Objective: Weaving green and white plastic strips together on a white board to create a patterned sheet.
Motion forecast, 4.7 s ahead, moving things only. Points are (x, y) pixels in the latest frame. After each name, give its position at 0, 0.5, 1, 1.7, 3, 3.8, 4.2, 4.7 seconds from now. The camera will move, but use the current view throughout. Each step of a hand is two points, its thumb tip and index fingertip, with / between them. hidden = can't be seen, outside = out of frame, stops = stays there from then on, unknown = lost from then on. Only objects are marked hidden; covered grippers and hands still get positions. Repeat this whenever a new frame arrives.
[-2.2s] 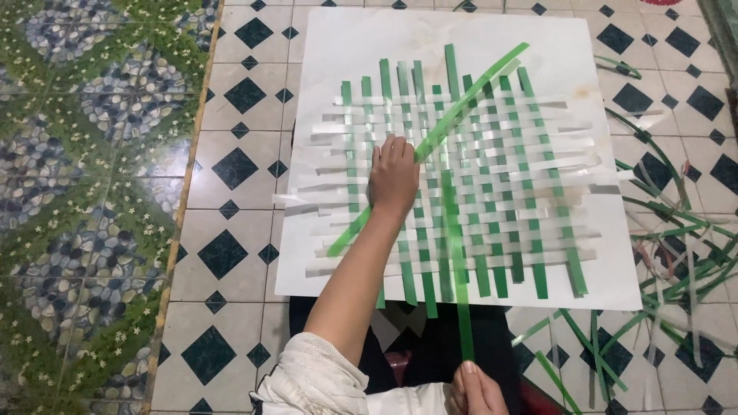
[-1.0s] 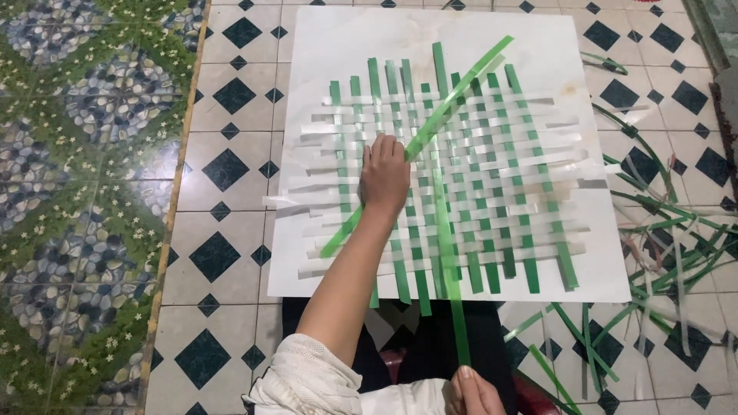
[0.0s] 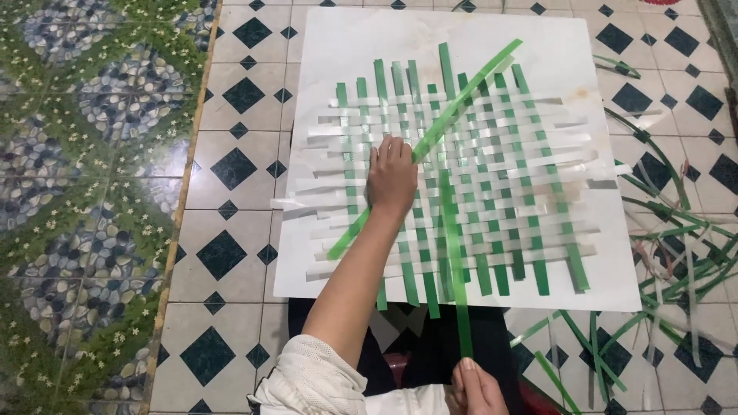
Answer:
long light green plastic strip: (458, 267) (455, 270) (457, 267) (457, 269) (459, 273) (454, 269) (458, 263) (478, 252)
right hand: (463, 360)/(460, 390) (462, 366)/(460, 398) (463, 362)/(461, 394) (466, 368)/(461, 398) (469, 372)/(465, 405) (459, 365)/(454, 395) (472, 353)/(456, 370) (500, 335)/(497, 338)

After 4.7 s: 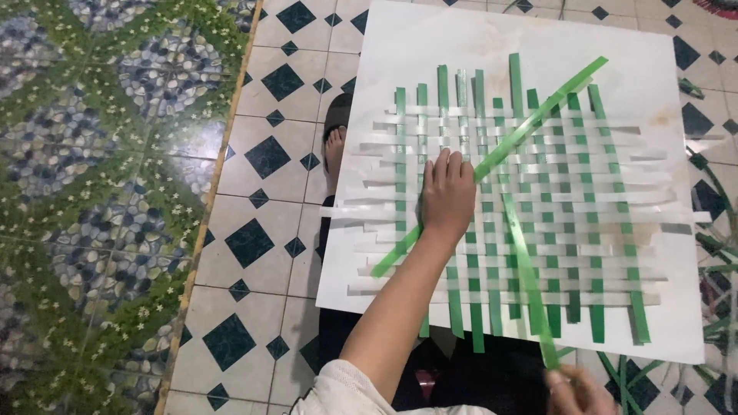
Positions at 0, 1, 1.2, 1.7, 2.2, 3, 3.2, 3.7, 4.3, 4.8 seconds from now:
long light green plastic strip: (529, 282) (537, 297) (539, 297) (535, 295) (526, 299) (513, 296) (512, 296) stops
right hand: (548, 376)/(543, 378) (560, 384)/(542, 383) (557, 391)/(542, 387) (559, 381)/(540, 401) (540, 406)/outside (526, 403)/outside (525, 404)/outside (511, 401)/outside (517, 402)/outside (515, 406)/outside

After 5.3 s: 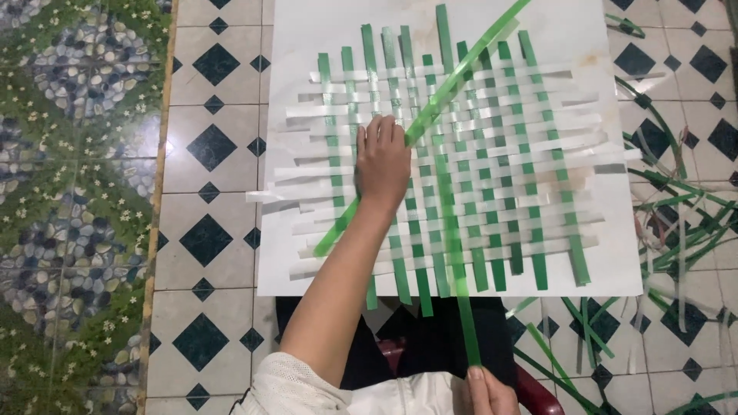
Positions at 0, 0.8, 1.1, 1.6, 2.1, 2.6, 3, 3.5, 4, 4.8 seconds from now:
right hand: (472, 368)/(467, 393) (464, 364)/(460, 398) (464, 365)/(461, 402) (455, 376)/(455, 412) (452, 372)/(452, 411) (453, 352)/(447, 396) (452, 355)/(453, 400) (455, 364)/(456, 407) (447, 375)/(446, 413) (451, 378)/(446, 411)

